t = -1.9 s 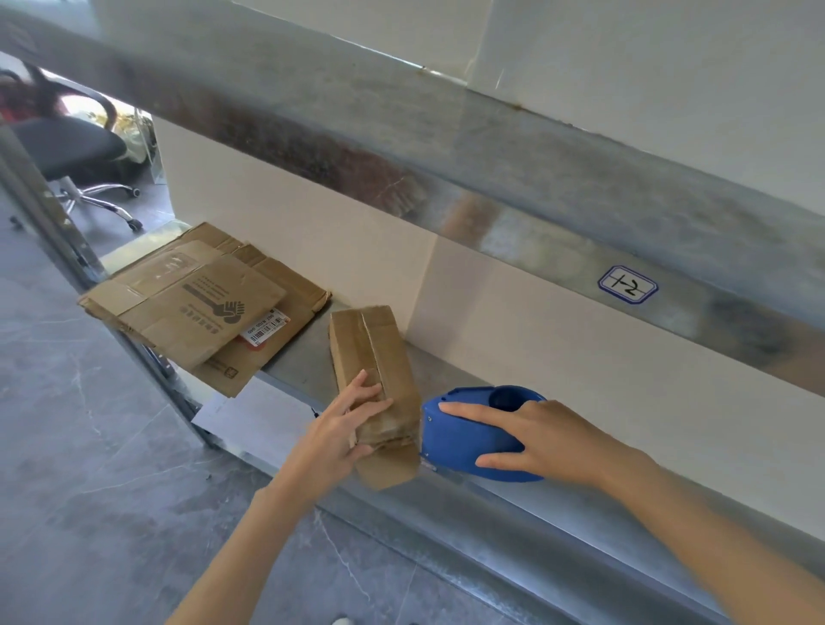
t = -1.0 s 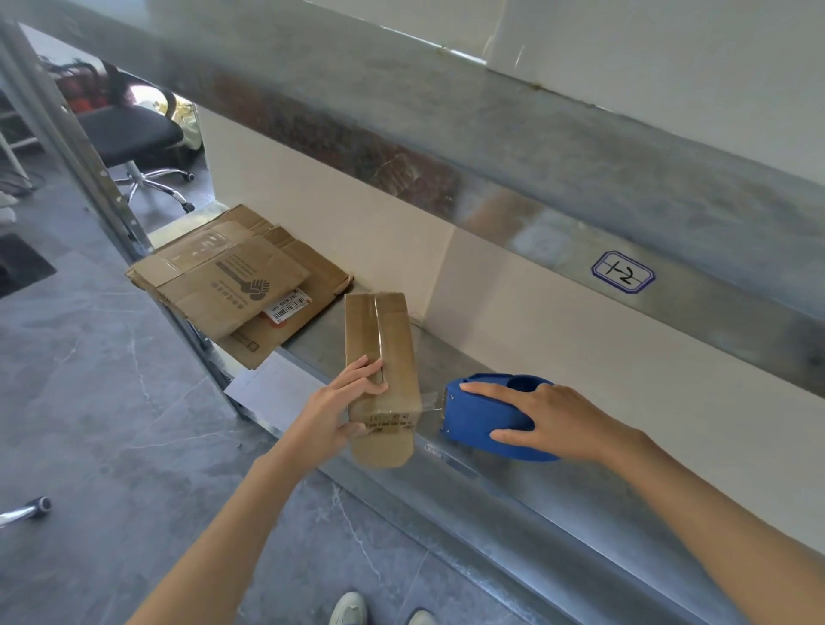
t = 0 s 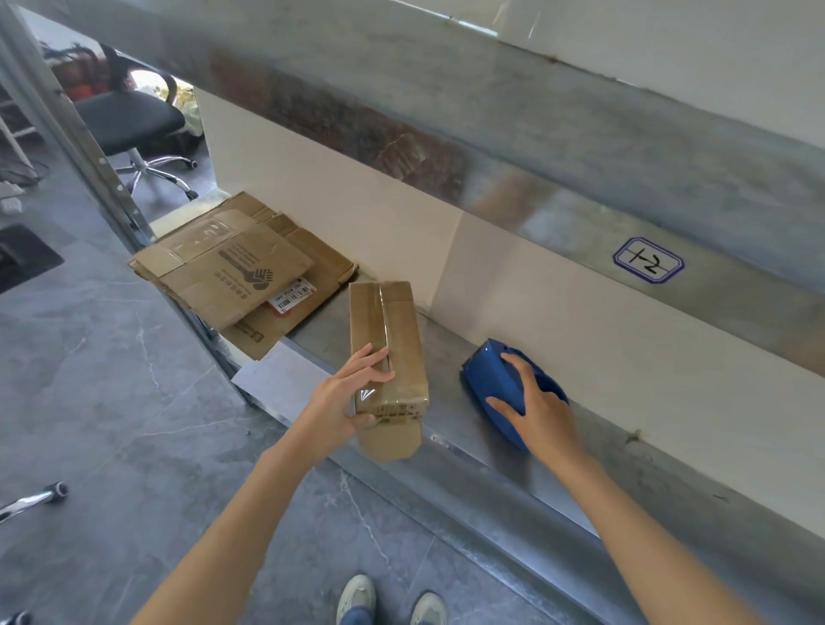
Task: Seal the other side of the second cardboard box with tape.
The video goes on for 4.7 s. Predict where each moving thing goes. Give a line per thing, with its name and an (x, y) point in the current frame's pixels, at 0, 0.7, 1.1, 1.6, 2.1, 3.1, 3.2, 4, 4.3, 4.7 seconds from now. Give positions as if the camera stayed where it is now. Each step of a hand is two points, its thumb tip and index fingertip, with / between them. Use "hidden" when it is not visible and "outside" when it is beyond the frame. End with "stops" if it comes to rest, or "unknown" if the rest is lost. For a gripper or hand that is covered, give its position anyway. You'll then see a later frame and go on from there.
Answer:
left hand: (374, 416)/(390, 373) (385, 413)/(394, 372) (385, 406)/(393, 369) (358, 394)/(381, 371) (351, 396)/(380, 370) (384, 413)/(382, 368) (379, 420)/(380, 363) (384, 416)/(384, 362) (380, 420)/(382, 366) (394, 382)/(392, 334)
right hand: (490, 397)/(506, 355) (404, 415)/(407, 358) (400, 404)/(402, 363) (415, 381)/(401, 367) (417, 385)/(402, 366) (405, 424)/(400, 367) (413, 416)/(402, 363) (391, 404)/(402, 370) (413, 400)/(401, 363) (439, 378)/(433, 349)

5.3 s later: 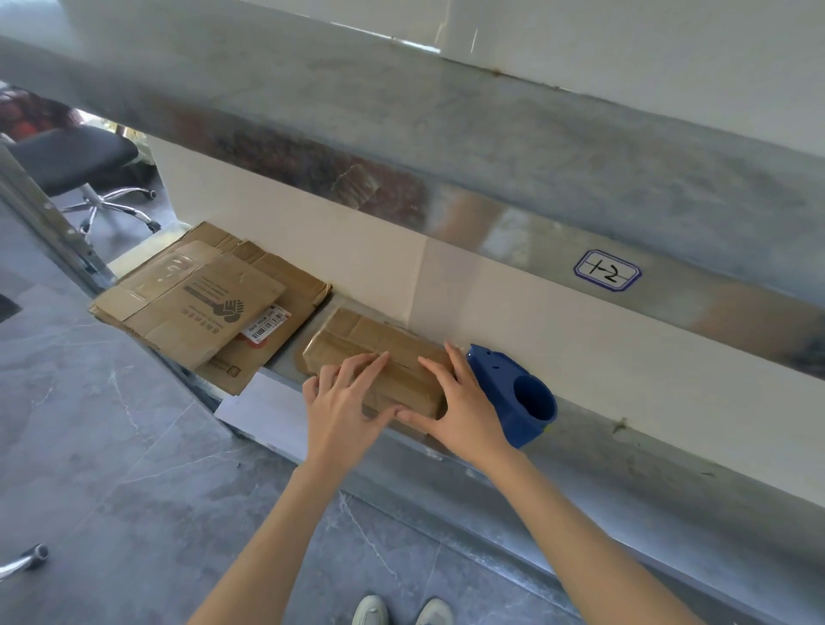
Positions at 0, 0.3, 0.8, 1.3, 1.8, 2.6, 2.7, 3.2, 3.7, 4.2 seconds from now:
long narrow cardboard box: (380, 366) (382, 370) (375, 367) (371, 362) (369, 360) (377, 363) (379, 364) (376, 347) (364, 354) (362, 367)
left hand: (401, 405)/(385, 358) (381, 392)/(363, 347) (345, 381)/(350, 335) (353, 382)/(357, 328) (354, 382)/(355, 323) (337, 384)/(328, 321) (330, 386)/(320, 328) (319, 369)/(316, 325) (319, 346)/(310, 307) (310, 381)/(312, 326)
right hand: (396, 408)/(419, 354) (404, 410)/(432, 348) (407, 408)/(434, 351) (385, 396)/(446, 353) (384, 392)/(444, 356) (392, 408)/(454, 370) (402, 421)/(458, 385) (403, 398)/(452, 372) (412, 388)/(469, 366) (436, 371)/(454, 383)

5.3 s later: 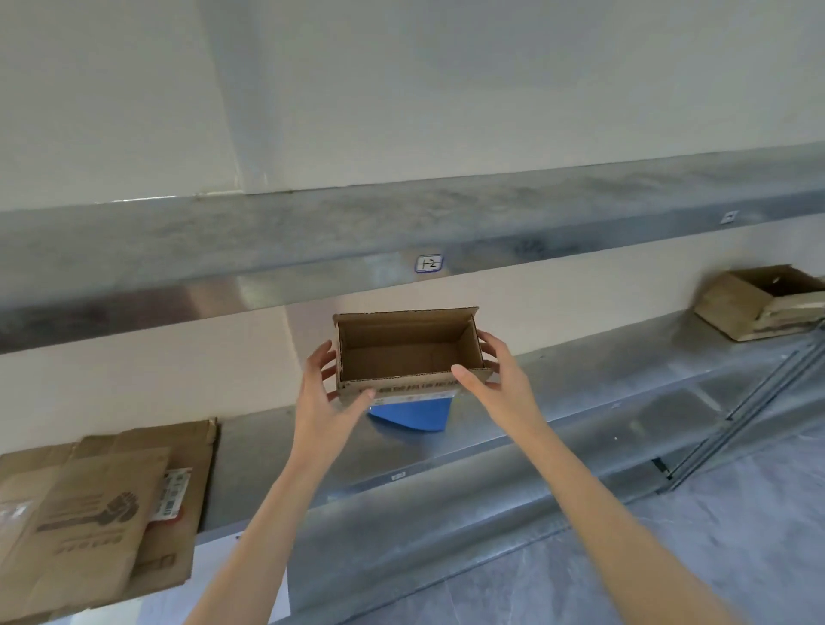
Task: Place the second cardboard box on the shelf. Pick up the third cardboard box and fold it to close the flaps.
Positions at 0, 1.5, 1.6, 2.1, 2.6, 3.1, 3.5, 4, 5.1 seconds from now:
long narrow cardboard box: (409, 353) (649, 344) (647, 344) (648, 335) (635, 328) (635, 328) hidden hidden hidden
left hand: (375, 392)/(334, 342) (678, 321)/(658, 291) (675, 322)/(655, 293) (691, 319)/(673, 290) (649, 306)/(619, 284) (559, 394)/(515, 374) (378, 539)/(309, 520) (124, 558)/(33, 546) (4, 554)/outside
right hand: (453, 365)/(479, 328) (738, 309)/(738, 293) (734, 306)/(732, 289) (747, 288)/(734, 274) (673, 287)/(649, 272) (569, 350)/(534, 321) (416, 439)/(379, 394) (191, 477)/(172, 432) (101, 533)/(144, 468)

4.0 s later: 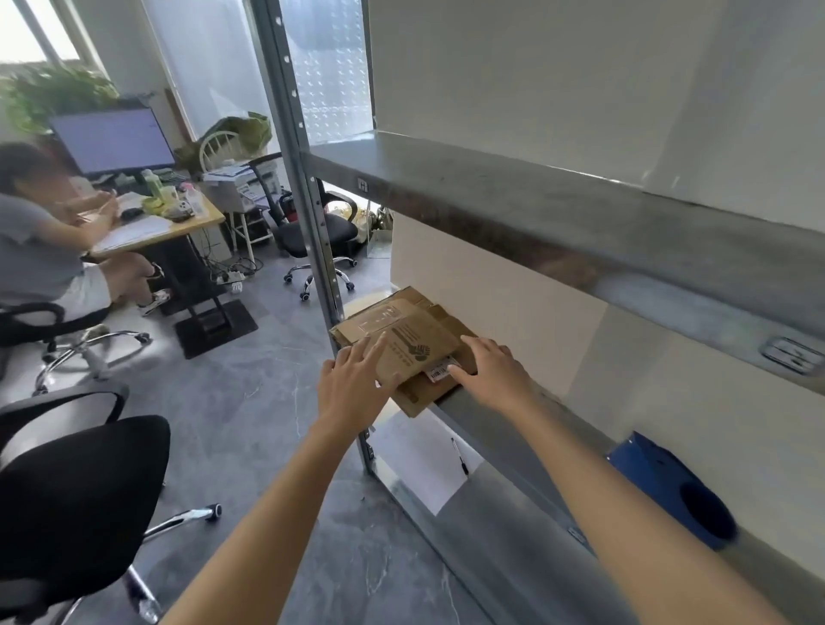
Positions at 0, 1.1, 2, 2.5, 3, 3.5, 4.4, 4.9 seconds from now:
small cardboard box with black logo: (397, 340) (397, 340) (523, 375) (559, 406) (556, 400) (556, 391) (548, 386) (548, 388)
left hand: (398, 367)/(382, 327) (378, 327)/(381, 306) (483, 384)/(487, 326) (514, 407)/(522, 350) (529, 393)/(533, 336) (525, 395)/(535, 351) (525, 368)/(527, 342) (524, 366)/(531, 323)
right hand: (451, 363)/(465, 331) (405, 354)/(442, 342) (540, 404)/(597, 396) (574, 444)/(621, 432) (577, 428)/(624, 424) (576, 419)/(627, 411) (579, 397)/(602, 383) (580, 399)/(644, 366)

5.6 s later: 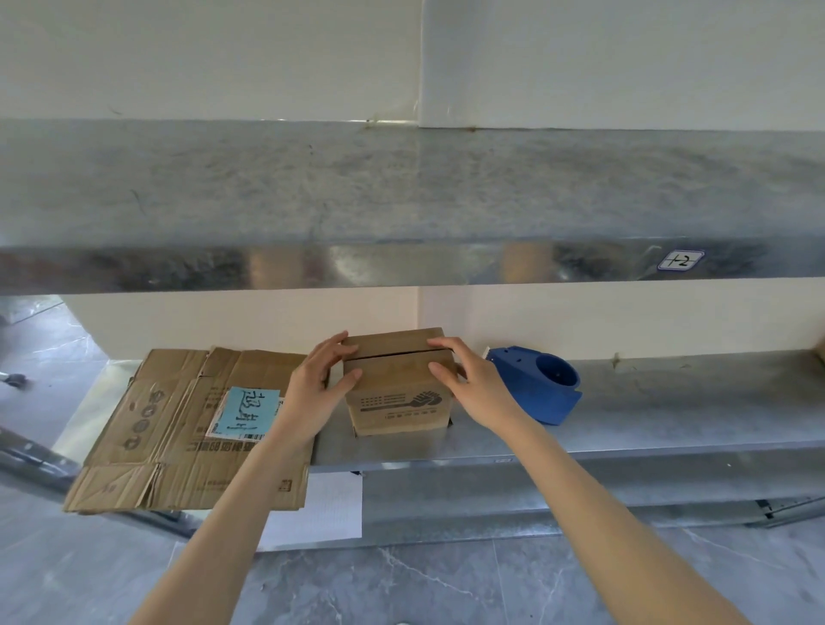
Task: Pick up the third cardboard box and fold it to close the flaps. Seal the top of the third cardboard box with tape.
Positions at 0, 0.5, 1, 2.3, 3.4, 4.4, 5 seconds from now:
blue tape dispenser: (538, 383) (538, 383) (538, 383) (531, 383) (535, 363) (441, 368) (442, 378)
small cardboard box with black logo: (398, 380) (413, 381) (382, 405) (438, 403) (442, 407) (429, 423) (430, 426)
left hand: (358, 369)/(359, 343) (377, 368)/(377, 350) (346, 394)/(347, 374) (405, 398)/(401, 380) (404, 399)/(403, 378) (402, 397)/(395, 371) (381, 369)/(384, 342)
right hand: (429, 363)/(427, 343) (449, 360)/(446, 340) (415, 389)/(412, 367) (522, 401)/(522, 355) (534, 369)/(538, 323) (434, 378)/(418, 330) (436, 397)/(418, 350)

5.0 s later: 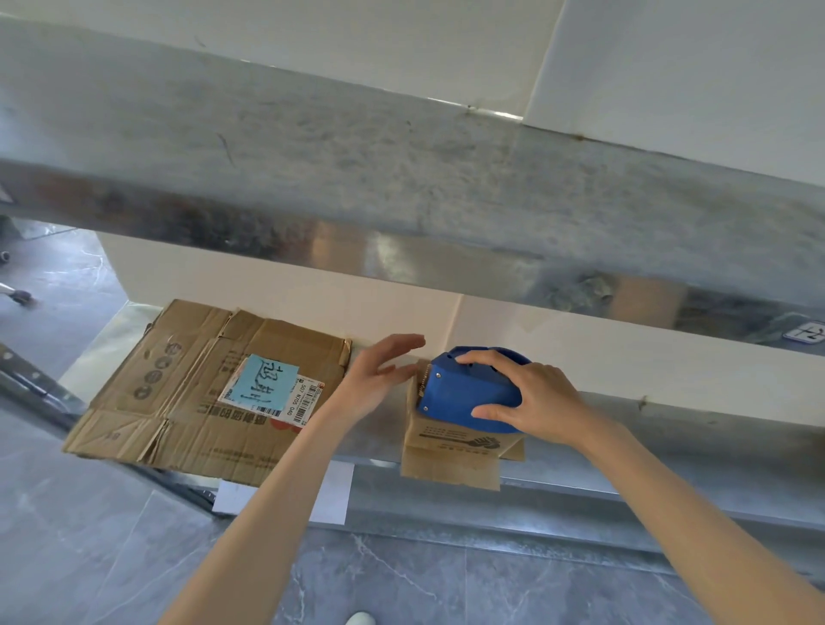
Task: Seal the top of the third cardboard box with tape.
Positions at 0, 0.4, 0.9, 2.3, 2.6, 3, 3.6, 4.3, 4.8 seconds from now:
blue tape dispenser: (473, 389) (476, 387) (501, 395) (531, 407) (533, 405) (534, 405) (531, 406) (533, 407) (539, 416)
left hand: (413, 368)/(421, 341) (414, 372)/(430, 350) (406, 393)/(402, 340) (420, 382)/(408, 348) (412, 380)/(392, 356) (411, 379)/(387, 358) (415, 406)/(394, 385) (445, 424)/(452, 369) (464, 450)/(458, 378)
right hand: (469, 410)/(459, 357) (473, 404)/(461, 351) (494, 408)/(485, 358) (498, 392)/(486, 361) (499, 390)/(487, 362) (502, 393)/(489, 363) (501, 394)/(489, 363) (502, 397)/(489, 361) (508, 403)/(491, 365)

